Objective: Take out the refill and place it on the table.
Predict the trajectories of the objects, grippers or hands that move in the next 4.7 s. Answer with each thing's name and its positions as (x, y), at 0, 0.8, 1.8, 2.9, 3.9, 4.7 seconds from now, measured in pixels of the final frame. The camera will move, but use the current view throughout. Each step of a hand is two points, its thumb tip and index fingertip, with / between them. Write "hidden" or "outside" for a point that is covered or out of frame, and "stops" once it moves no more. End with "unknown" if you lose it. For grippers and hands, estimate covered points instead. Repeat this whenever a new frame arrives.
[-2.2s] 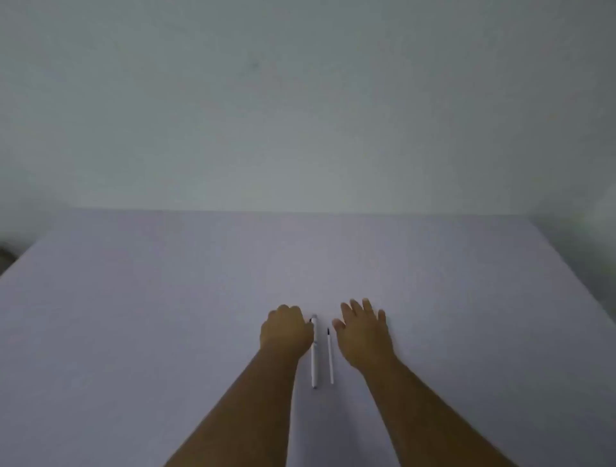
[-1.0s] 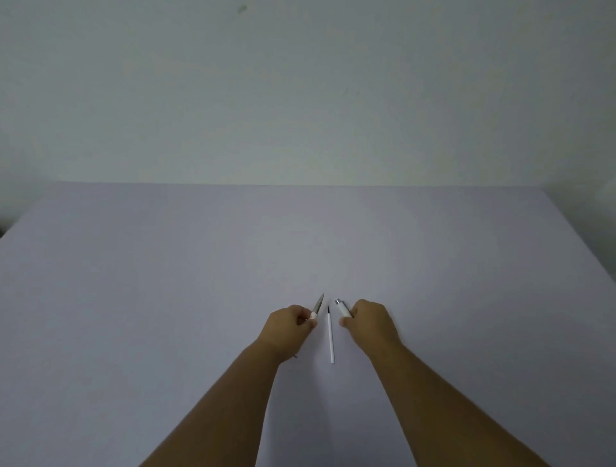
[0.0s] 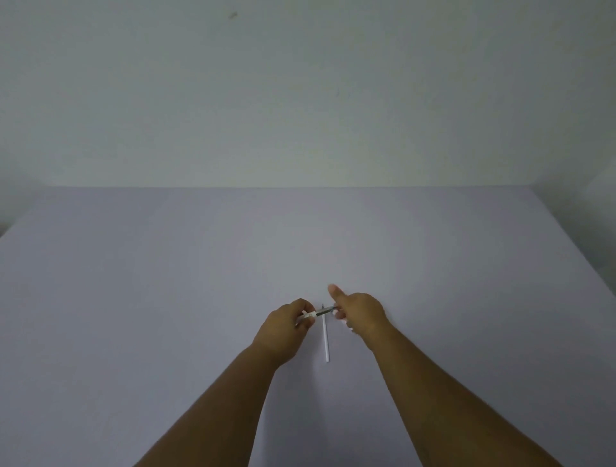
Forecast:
white pen barrel: (304, 318) (304, 309) (311, 302) (312, 302) (320, 311) (315, 312)
silver pen tip section: (326, 311) (317, 308) (325, 301) (336, 284) (350, 305) (355, 306)
clear refill with dark ink: hidden hidden hidden hidden (329, 295) (376, 312)
left hand: (310, 310)/(311, 310) (310, 305)/(306, 316) (315, 299)/(313, 310) (318, 299)/(322, 298) (323, 306)/(327, 307) (319, 313)/(320, 307)
right hand: (331, 286)/(334, 315) (316, 302)/(318, 308) (327, 295)/(328, 300) (333, 287)/(332, 282) (351, 309)/(353, 307) (376, 299)/(374, 308)

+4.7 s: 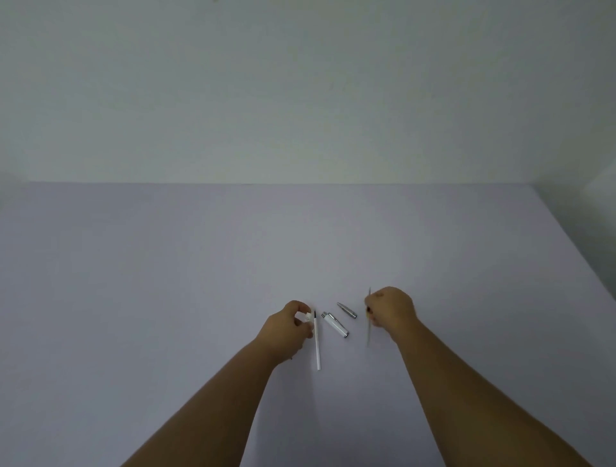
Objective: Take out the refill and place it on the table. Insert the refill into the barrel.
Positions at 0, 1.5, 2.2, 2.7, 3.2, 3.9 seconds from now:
white pen barrel: (305, 319) (296, 335) (306, 328) (302, 321) (297, 328) (304, 333)
silver pen tip section: (347, 310) (347, 310) (347, 310) (347, 310) (336, 281) (321, 295)
white refill with black tip: (317, 341) (319, 305) (320, 309) (315, 302) (308, 303) (313, 313)
left hand: (309, 320)/(311, 313) (298, 341)/(295, 334) (310, 331)/(308, 325) (307, 325)/(304, 322) (302, 326)/(308, 310) (309, 332)/(310, 324)
right hand: (369, 304)/(367, 314) (325, 303)/(320, 309) (315, 304)/(320, 317) (339, 282)/(336, 290) (338, 278)/(334, 280) (324, 291)/(316, 287)

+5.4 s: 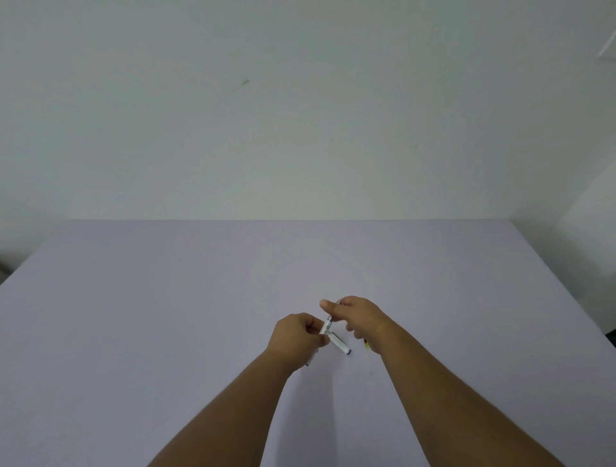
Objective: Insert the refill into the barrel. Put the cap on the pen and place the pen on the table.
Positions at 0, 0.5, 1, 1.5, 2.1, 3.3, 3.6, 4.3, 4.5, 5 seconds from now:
white pen barrel: (321, 334) (325, 332) (325, 330) (322, 325) (307, 342) (314, 349) (318, 358) (323, 369) stops
white pen cap with clip: (340, 344) (340, 344) (340, 344) (340, 344) (340, 344) (323, 308) (324, 318) (324, 329) (321, 329) (319, 327)
silver pen tip section: (330, 317) (335, 315) (333, 314) (332, 305) (314, 310) hidden hidden hidden hidden hidden
clear refill with dark ink: (367, 343) (367, 343) hidden hidden hidden hidden hidden hidden hidden (346, 366)
left hand: (326, 336)/(325, 332) (329, 334)/(327, 330) (327, 333)/(326, 329) (325, 327)/(322, 322) (313, 334)/(309, 333) (323, 342)/(320, 338) (326, 350)/(324, 347) (325, 355)/(323, 351) (323, 356)/(322, 351) (325, 352)/(318, 350)
right hand: (322, 301)/(330, 314) (325, 302)/(337, 313) (326, 302)/(335, 313) (329, 298)/(327, 304) (345, 313)/(340, 317) (322, 303)/(320, 309) (324, 313)/(321, 319) (324, 320)/(324, 332) (354, 319)/(356, 323) (348, 340)/(343, 332)

